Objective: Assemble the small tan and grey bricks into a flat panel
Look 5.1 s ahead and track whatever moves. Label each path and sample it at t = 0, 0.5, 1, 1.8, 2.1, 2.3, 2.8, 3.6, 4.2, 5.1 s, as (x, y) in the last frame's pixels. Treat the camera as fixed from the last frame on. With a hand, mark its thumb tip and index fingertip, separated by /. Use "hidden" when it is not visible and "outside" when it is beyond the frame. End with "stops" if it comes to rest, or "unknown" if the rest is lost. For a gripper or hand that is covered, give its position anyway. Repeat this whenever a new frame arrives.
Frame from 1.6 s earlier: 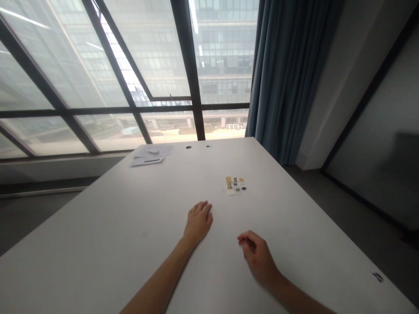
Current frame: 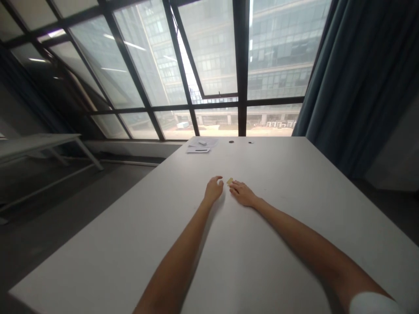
pile of small tan and grey bricks: (230, 182) (237, 201) (225, 189) (200, 198) (208, 189) (205, 192) (210, 187) (200, 191) stops
left hand: (221, 181)/(223, 177) (239, 195)/(238, 184) (227, 209)/(231, 196) (231, 198)/(229, 187) (210, 198)/(207, 186) (209, 205)/(195, 191) (212, 189)/(208, 180) (239, 197)/(240, 189) (247, 211)/(250, 199) (246, 212)/(250, 205)
right hand: (231, 188)/(228, 186) (258, 166)/(250, 170) (258, 170)/(251, 174) (258, 170)/(251, 174) (257, 170)/(250, 174) (255, 170)/(249, 175) (256, 171)/(250, 175) (265, 172)/(258, 174) (275, 188)/(267, 188) (274, 188)/(266, 188)

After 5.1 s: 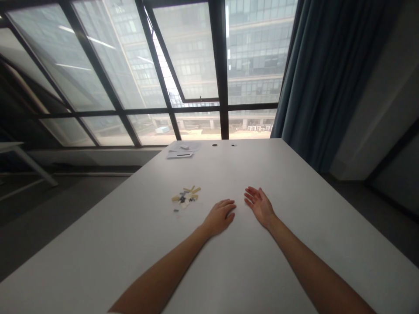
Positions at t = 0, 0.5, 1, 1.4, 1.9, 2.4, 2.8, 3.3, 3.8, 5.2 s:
long flat tan brick: (196, 190) (196, 190) (196, 190) (196, 190) (196, 190) (191, 192) (207, 192) (227, 192) (234, 194) (240, 196)
left hand: (233, 214)/(237, 207) (233, 215)/(237, 207) (232, 214)/(237, 207) (233, 215)/(238, 208) (215, 197)/(215, 193) (210, 191)/(203, 192) (227, 199)/(229, 196) (227, 198)/(228, 196) (234, 201)/(233, 191) (240, 205)/(239, 193)
right hand: (258, 188)/(251, 189) (257, 188)/(252, 189) (256, 188)/(252, 189) (257, 188)/(252, 189) (255, 189)/(251, 189) (254, 189)/(251, 189) (253, 189)/(250, 189) (253, 189)/(250, 189) (244, 193)/(242, 194) (241, 198)/(241, 202)

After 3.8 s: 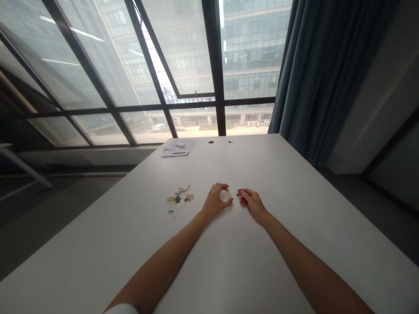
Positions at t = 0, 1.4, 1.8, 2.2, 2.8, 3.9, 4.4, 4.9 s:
right hand: (240, 192)/(239, 192) (237, 197)/(237, 201) stops

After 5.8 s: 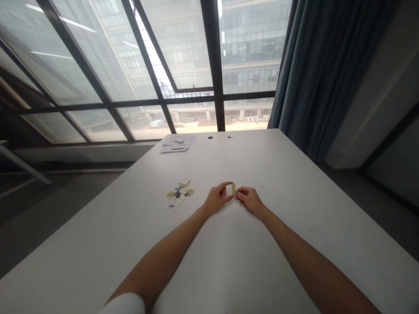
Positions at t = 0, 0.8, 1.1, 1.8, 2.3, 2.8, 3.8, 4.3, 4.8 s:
left hand: (233, 196)/(232, 184) (233, 196)/(232, 184) (233, 196)/(232, 183) (233, 196)/(232, 184) (232, 195)/(232, 183) (233, 196)/(232, 184) (233, 195)/(231, 184) (233, 195)/(231, 184) (228, 189)/(229, 178)

